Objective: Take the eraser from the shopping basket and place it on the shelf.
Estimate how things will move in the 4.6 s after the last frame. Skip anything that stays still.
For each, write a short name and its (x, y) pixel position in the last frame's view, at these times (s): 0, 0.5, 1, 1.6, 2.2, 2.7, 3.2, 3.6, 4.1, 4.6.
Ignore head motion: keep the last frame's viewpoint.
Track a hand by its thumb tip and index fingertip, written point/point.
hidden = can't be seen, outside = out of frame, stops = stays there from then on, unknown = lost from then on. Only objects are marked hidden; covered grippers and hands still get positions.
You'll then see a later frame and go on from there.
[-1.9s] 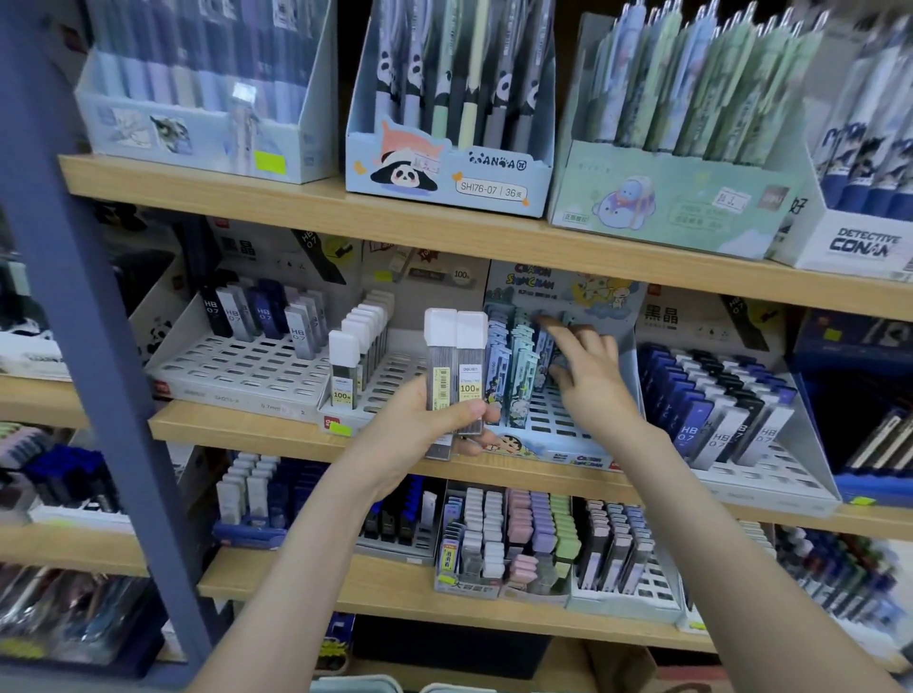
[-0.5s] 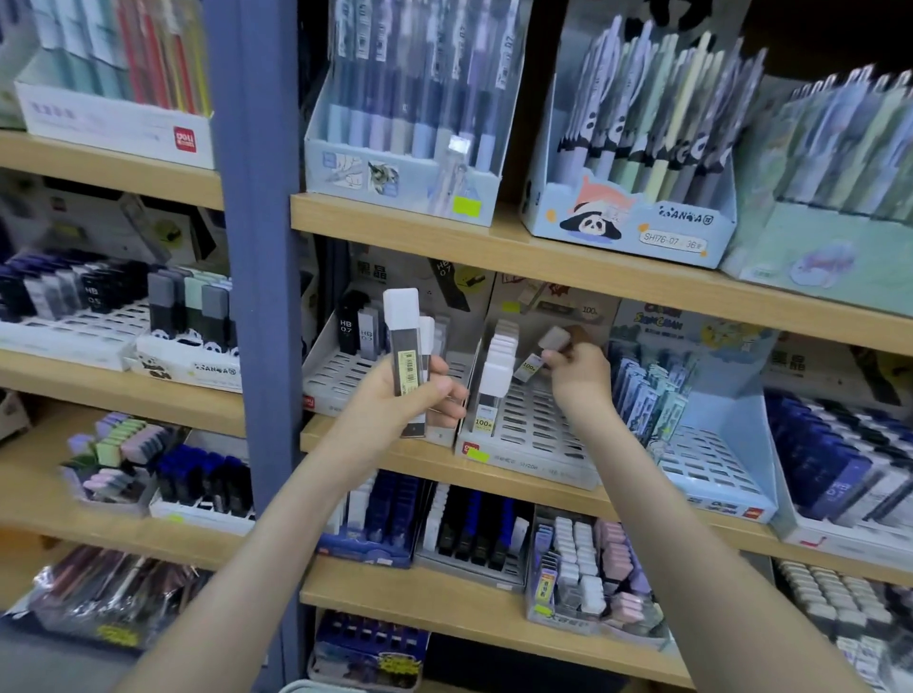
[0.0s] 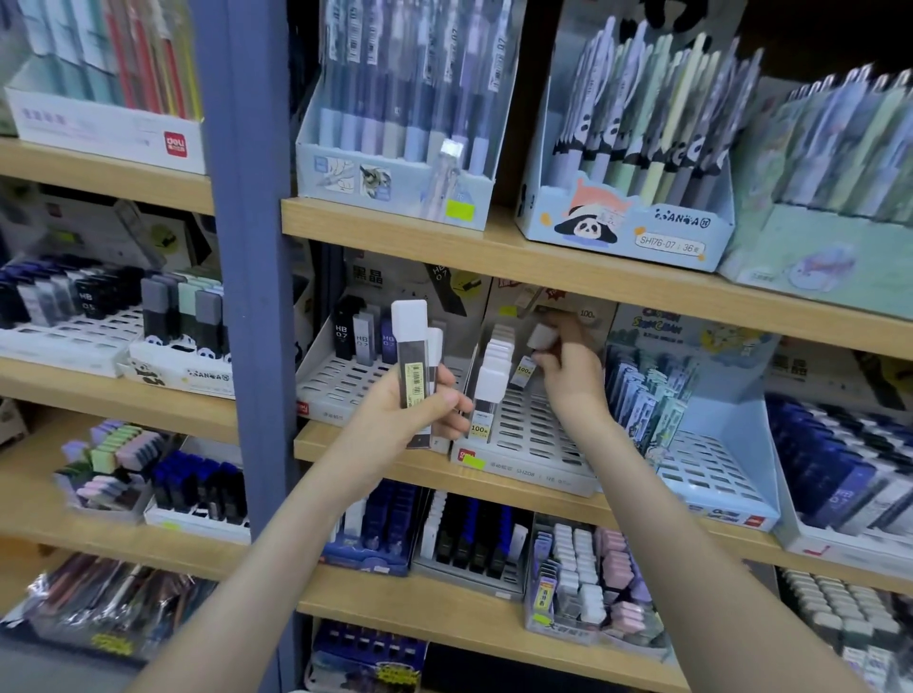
white-capped lead refill case: (414, 372) (426, 369) (468, 390) (567, 356) (533, 357) (523, 363) (530, 371) (530, 371) hidden hidden
white-capped lead refill case: (434, 377) (440, 374) (431, 377) (420, 380) (404, 385) (420, 393) (460, 409) (563, 357) (534, 363) (523, 367)
left hand: (450, 393)/(453, 383) (457, 391)/(462, 382) (465, 386)/(493, 411) (448, 371)/(448, 380) (419, 365)/(433, 379) (447, 380)/(452, 389) (479, 429)/(495, 408) (488, 403)/(470, 348) (499, 429)/(506, 376) (498, 428)/(502, 359)
right hand: (548, 352)/(545, 320) (560, 355)/(530, 338) (536, 324)/(538, 332) (568, 344)/(583, 335) (545, 348)/(541, 337) (540, 358)/(530, 327) (515, 339)/(518, 330) (580, 329)/(591, 333) (545, 341)/(539, 349) (530, 356)/(531, 336)

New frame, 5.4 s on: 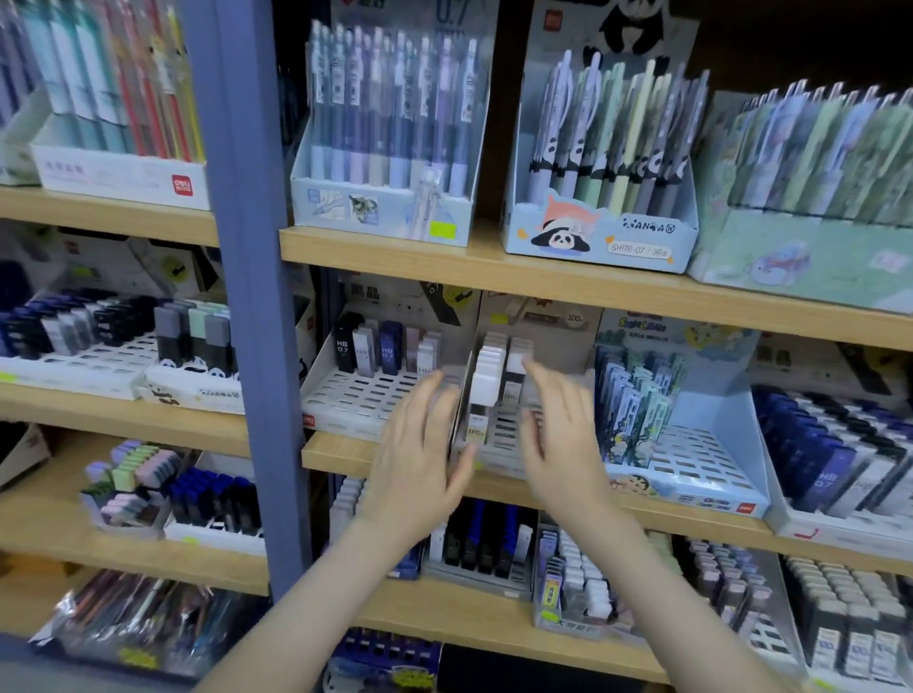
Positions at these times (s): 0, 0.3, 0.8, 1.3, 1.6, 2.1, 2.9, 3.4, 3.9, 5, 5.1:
left hand: (472, 438)/(454, 385) (330, 658)/(335, 611) outside outside outside outside outside outside outside outside outside
right hand: (527, 406)/(523, 355) (402, 648)/(388, 607) outside outside outside outside outside outside outside outside outside

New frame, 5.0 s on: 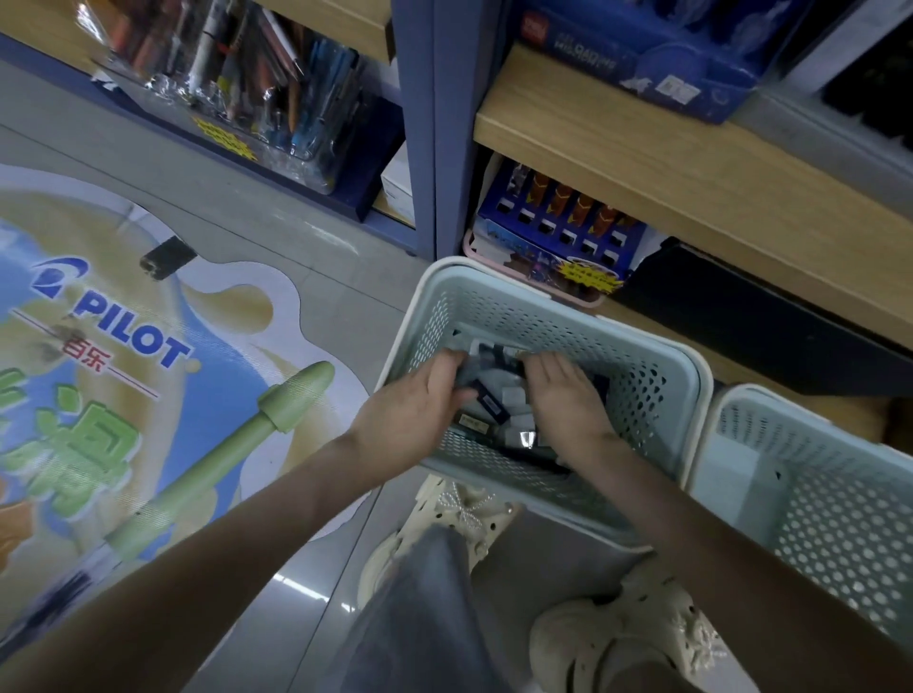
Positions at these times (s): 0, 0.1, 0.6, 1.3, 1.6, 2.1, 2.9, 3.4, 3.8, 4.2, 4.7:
black HB 0.7 lead refill case: (505, 359) (533, 345) (696, 288) hidden hidden hidden hidden hidden hidden hidden hidden
left hand: (476, 382)/(459, 363) (467, 355)/(459, 345) (680, 352)/(633, 301) unknown
right hand: (542, 409)/(530, 371) (525, 371)/(532, 357) (649, 306)/(638, 286) unknown

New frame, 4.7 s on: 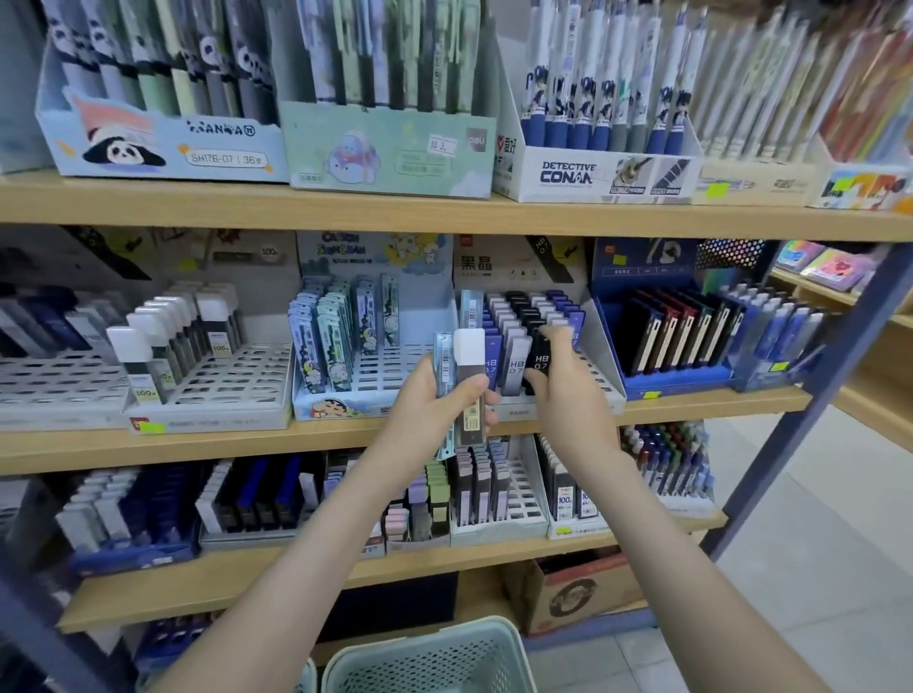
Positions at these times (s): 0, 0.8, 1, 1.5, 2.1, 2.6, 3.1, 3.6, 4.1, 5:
white-capped lead refill case: (469, 386) (340, 398) (288, 374) (232, 321) (225, 316) (218, 332) stops
blue-green cartoon lead refill case: (471, 314) (253, 363) (76, 356) outside outside outside (70, 358) (343, 332) (360, 307) (365, 306)
blue-green cartoon lead refill case: (444, 391) (275, 417) (148, 405) outside (41, 402) (36, 404) (148, 404) (265, 383) (275, 361) (276, 362)
left hand: (481, 374)/(477, 369) (308, 393)/(318, 386) (177, 370)/(196, 368) (38, 381)/(55, 367) (73, 371)/(92, 358) (68, 370)/(84, 356) (185, 388)/(208, 374) (270, 350)/(293, 368) (278, 340)/(290, 338) (279, 343)/(289, 340)
right hand: (532, 365)/(540, 328) (350, 366)/(341, 377) (263, 340)/(264, 353) (233, 301)/(229, 282) (226, 297)/(227, 279) (231, 319)/(206, 292) (204, 340)/(207, 354) (404, 351)/(372, 320) (389, 305)/(395, 295) (403, 301)/(404, 302)

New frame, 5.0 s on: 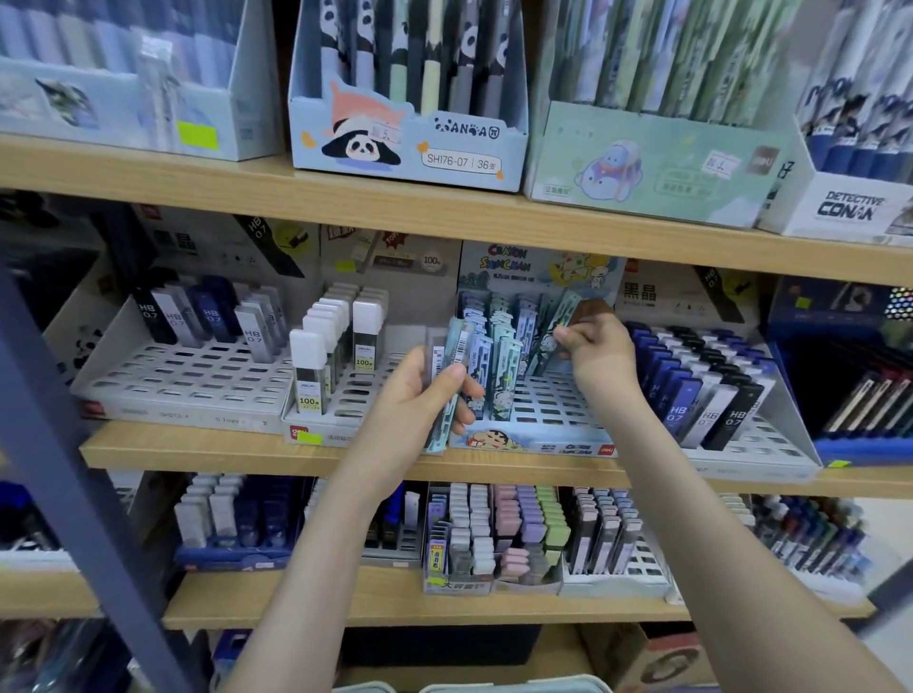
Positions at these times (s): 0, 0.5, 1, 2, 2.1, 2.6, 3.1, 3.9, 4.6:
blue-green cartoon lead refill case: (553, 333) (547, 339) (542, 337) (534, 334) (534, 334) (534, 334) hidden hidden hidden
blue-green cartoon lead refill case: (449, 384) (448, 386) (447, 385) (463, 382) (475, 389) (598, 324) (558, 339) (547, 341) (547, 341)
clear gray lead refill case: (437, 369) (434, 369) (432, 367) (441, 383) (450, 398) (421, 390) (448, 385) (443, 389) (819, 410)
left hand: (457, 364)/(467, 362) (457, 364)/(467, 362) (456, 364)/(465, 363) (468, 348)/(491, 353) (473, 354)/(500, 362) (437, 349)/(453, 371) (464, 353)/(478, 374) (444, 357)/(461, 352) (730, 373)/(769, 408)
right hand: (559, 326)/(565, 328) (557, 339)/(560, 329) (564, 337)/(555, 295) (507, 368)/(480, 339) (498, 396)/(480, 384) (609, 320)/(610, 311) (564, 319)/(558, 299) (552, 344)/(552, 282) (834, 413)/(848, 376)

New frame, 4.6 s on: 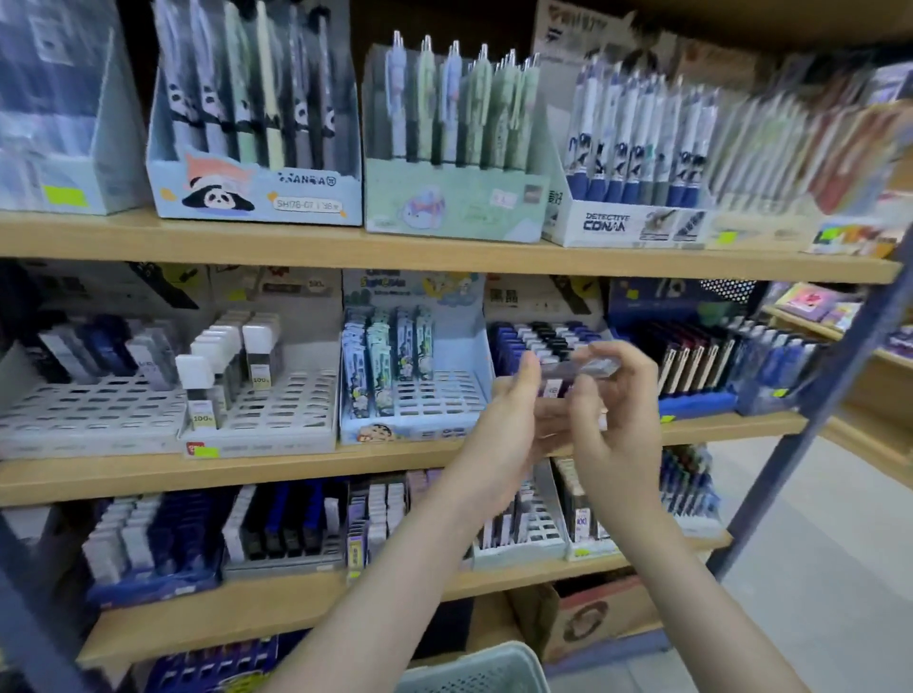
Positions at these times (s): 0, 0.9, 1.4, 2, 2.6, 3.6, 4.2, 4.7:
clear gray lead refill case: (573, 372) (599, 385) (601, 392) hidden hidden hidden hidden hidden
left hand: (535, 354)/(572, 378) (553, 406)/(561, 358) (414, 482)/(417, 440) outside outside outside stops
right hand: (583, 373)/(585, 345) (587, 389)/(592, 348) (472, 456)/(469, 410) outside outside outside outside outside

